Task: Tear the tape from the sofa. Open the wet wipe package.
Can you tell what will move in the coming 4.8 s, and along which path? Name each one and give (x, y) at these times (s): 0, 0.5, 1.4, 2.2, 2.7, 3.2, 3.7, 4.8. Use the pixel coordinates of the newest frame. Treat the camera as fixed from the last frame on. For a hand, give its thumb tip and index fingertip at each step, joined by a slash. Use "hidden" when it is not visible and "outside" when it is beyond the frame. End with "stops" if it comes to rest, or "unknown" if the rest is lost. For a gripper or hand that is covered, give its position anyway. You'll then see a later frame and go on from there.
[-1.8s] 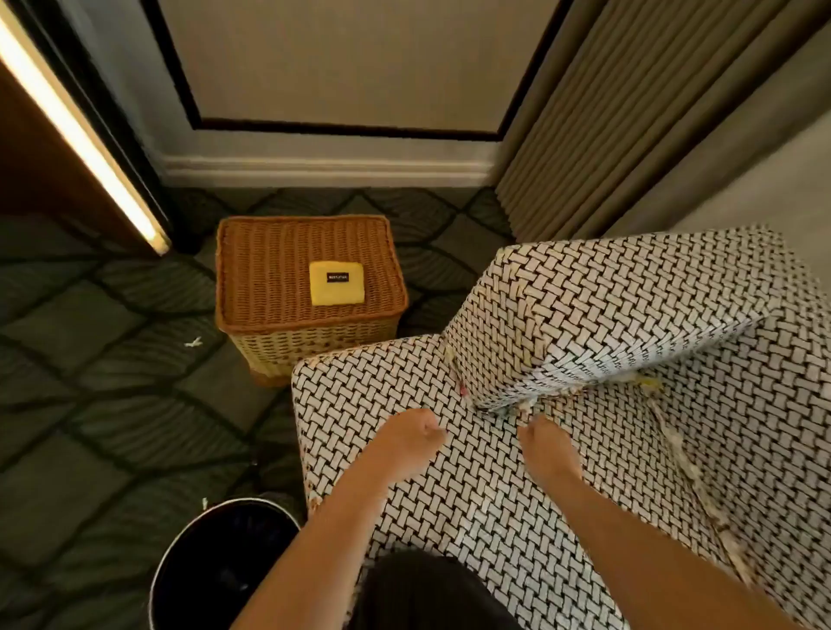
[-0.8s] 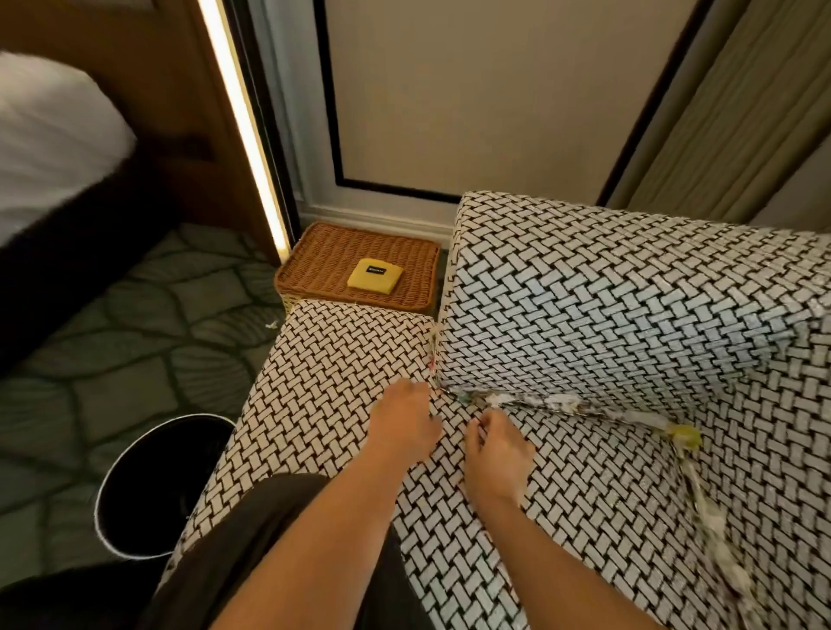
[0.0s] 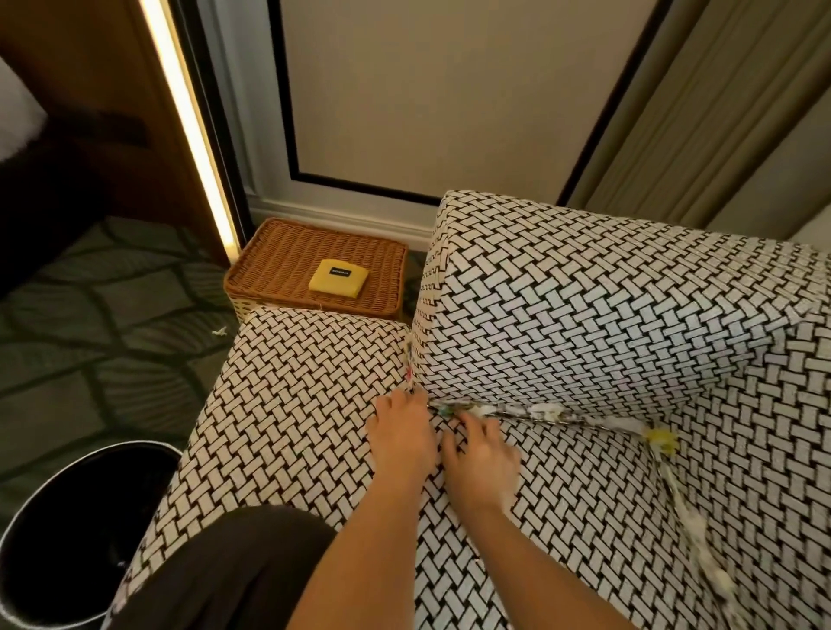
left hand: (430, 421)/(423, 384) (426, 411)/(421, 394) (425, 409)/(425, 398) (426, 395)/(422, 400) (416, 414)/(423, 439) (356, 412)/(336, 453) (287, 345)/(304, 348) (273, 296)/(290, 326)
right hand: (447, 426)/(460, 410) (445, 422)/(460, 401) (459, 413)/(456, 416) (459, 410)/(453, 426) (461, 433)/(443, 457) (344, 408)/(321, 420) (339, 326)/(333, 333) (344, 284)/(345, 288)

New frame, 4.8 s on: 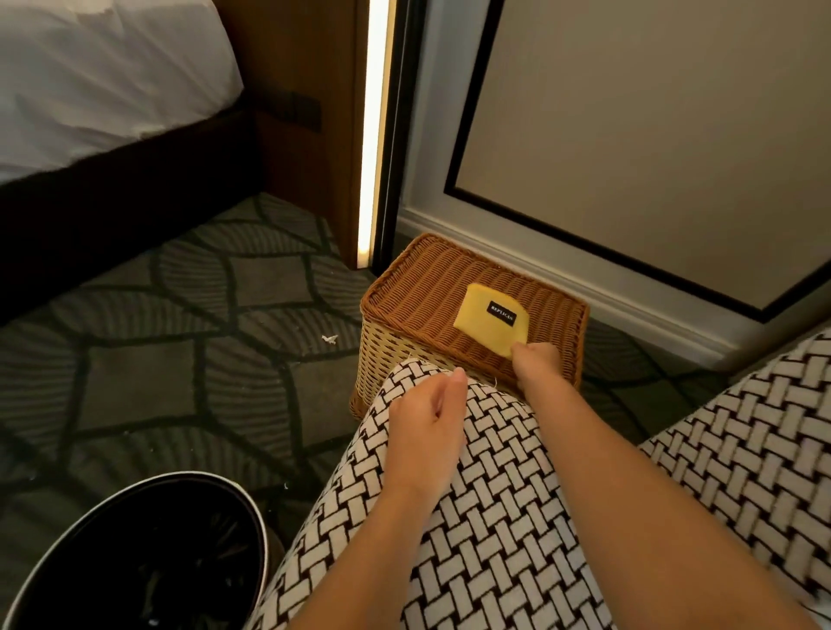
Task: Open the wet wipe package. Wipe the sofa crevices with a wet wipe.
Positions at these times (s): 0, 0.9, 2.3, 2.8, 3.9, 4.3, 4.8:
yellow zip pouch with black label: (492, 320) outside outside outside outside outside outside
left hand: (462, 369)/(463, 414) outside outside outside/(558, 602) outside/(627, 628) outside outside
right hand: (515, 347)/(511, 350) outside outside outside outside outside outside

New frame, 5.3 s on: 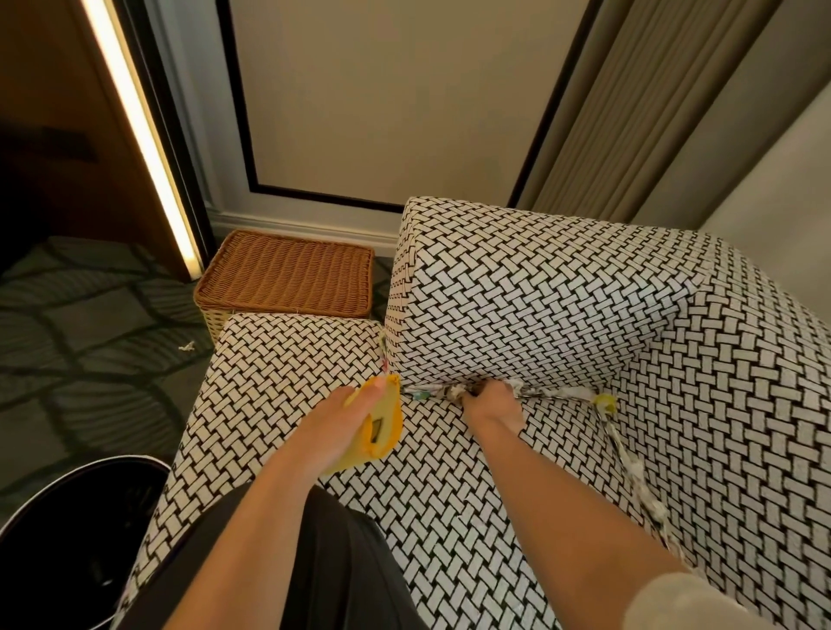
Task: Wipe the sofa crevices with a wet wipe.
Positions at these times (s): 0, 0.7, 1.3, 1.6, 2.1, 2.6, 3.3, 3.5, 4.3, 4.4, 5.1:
yellow zip pouch with black label: (373, 425) (373, 429) (375, 430) (373, 431) (373, 432) (371, 437) (463, 485) (462, 492) (449, 463) stops
small silver coin: hidden hidden hidden hidden hidden hidden (512, 426) (476, 452) hidden hidden hidden
left hand: (387, 380)/(372, 392) (389, 384)/(370, 395) (392, 387)/(366, 396) (391, 386)/(368, 395) (390, 392)/(365, 398) (393, 396)/(370, 404) (467, 427)/(475, 461) (467, 428)/(493, 463) (440, 410)/(455, 426) (443, 411)/(452, 422) (447, 414)/(444, 419)
right hand: (461, 394)/(484, 402) (463, 395)/(479, 389) (465, 393)/(471, 384) (461, 393)/(467, 391) (469, 391)/(467, 391) (469, 388)/(469, 394) (516, 429)/(515, 465) (481, 451)/(484, 491) (491, 400)/(493, 381) (489, 398)/(492, 385) (484, 394)/(491, 391)

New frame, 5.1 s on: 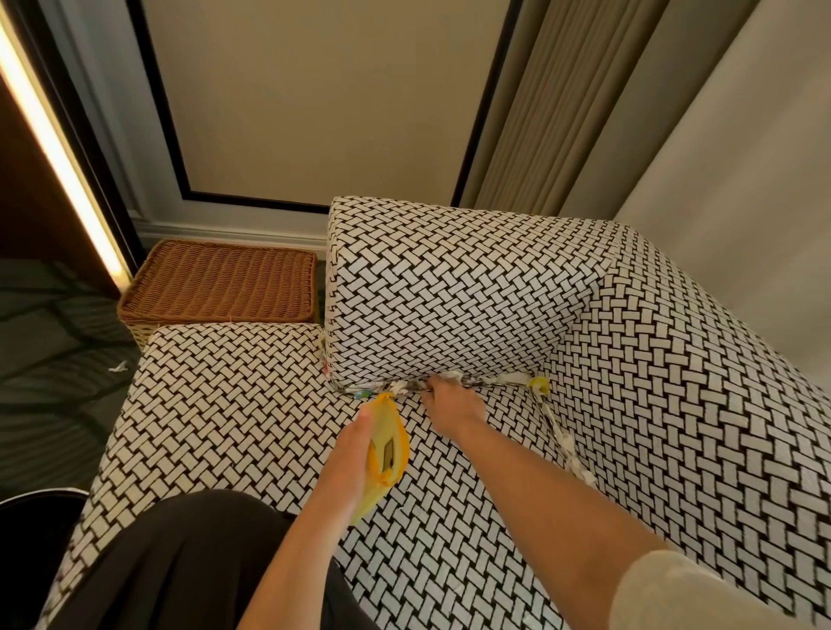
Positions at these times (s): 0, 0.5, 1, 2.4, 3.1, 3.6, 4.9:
yellow zip pouch with black label: (384, 453) (380, 455) (389, 467) (382, 456) (394, 459) (394, 457) (398, 475)
left hand: (375, 408)/(381, 414) (368, 399)/(378, 416) (379, 410)/(378, 426) (363, 410)/(384, 428) (381, 405)/(393, 428) (386, 404)/(397, 426) (396, 415)/(398, 442)
right hand: (424, 387)/(433, 383) (430, 390)/(433, 388) (432, 433)/(421, 447) (442, 391)/(447, 385) (435, 387)/(444, 378) (420, 385)/(432, 378) (427, 437)/(426, 433)

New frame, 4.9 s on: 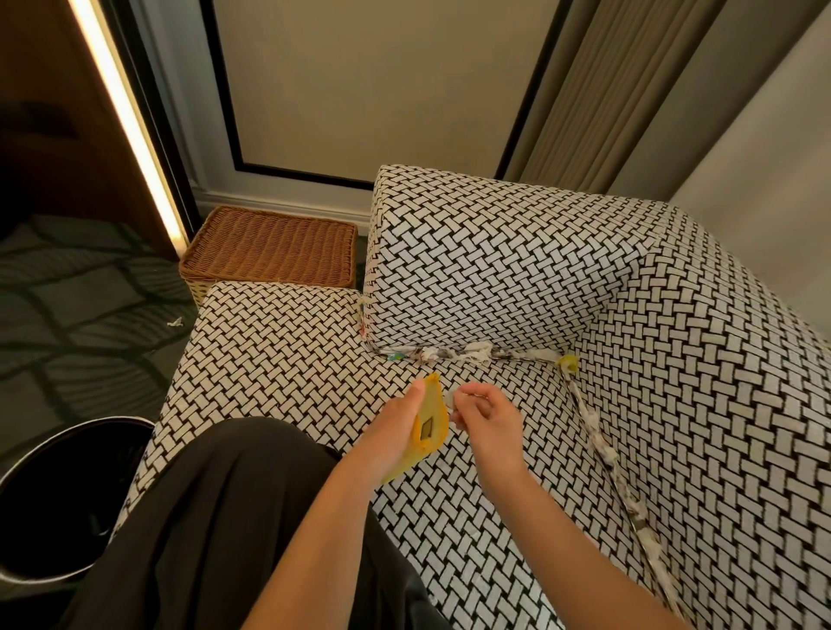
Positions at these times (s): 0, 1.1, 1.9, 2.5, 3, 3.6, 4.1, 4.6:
left hand: (428, 369)/(427, 398) (416, 372)/(427, 397) (418, 366)/(428, 393) (430, 369)/(434, 400) (421, 375)/(436, 405) (420, 372)/(440, 416) (425, 368)/(433, 391) (427, 364)/(434, 392)
right hand: (455, 395)/(454, 391) (484, 352)/(500, 361) (473, 358)/(484, 358) (472, 374)/(473, 369) (493, 389)/(486, 383) (495, 357)/(513, 358) (489, 355)/(508, 361) (490, 357)/(500, 355)

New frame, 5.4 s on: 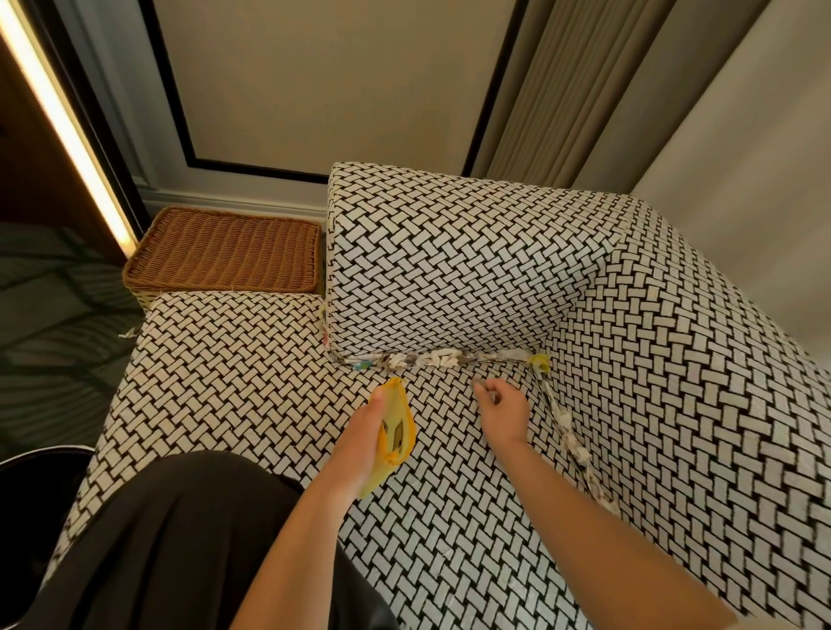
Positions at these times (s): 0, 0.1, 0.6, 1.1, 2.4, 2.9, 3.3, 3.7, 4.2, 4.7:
yellow zip pouch with black label: (393, 434) (394, 437) (397, 454) (399, 438) (404, 430) (405, 431) (403, 429) (404, 432) (414, 443) (411, 439)
small silver coin: (493, 395) (483, 398) (403, 421) hidden hidden hidden hidden hidden hidden hidden
small silver coin: hidden hidden hidden hidden hidden hidden hidden (493, 383) (433, 414) hidden
left hand: (386, 386)/(409, 410) (386, 387)/(400, 406) (394, 401)/(427, 422) (387, 391)/(419, 426) (396, 384)/(411, 404) (400, 390)/(419, 411) (396, 387)/(420, 415) (398, 389)/(414, 408) (408, 394)/(431, 425) (405, 400)/(431, 432)
right hand: (475, 383)/(474, 396) (467, 393)/(464, 406) (403, 415)/(392, 418) (484, 391)/(496, 377) (484, 357)/(488, 357) (475, 359)/(487, 355) (488, 355)/(490, 364) (492, 385)/(493, 397) (440, 412)/(424, 418) (489, 371)/(506, 357)

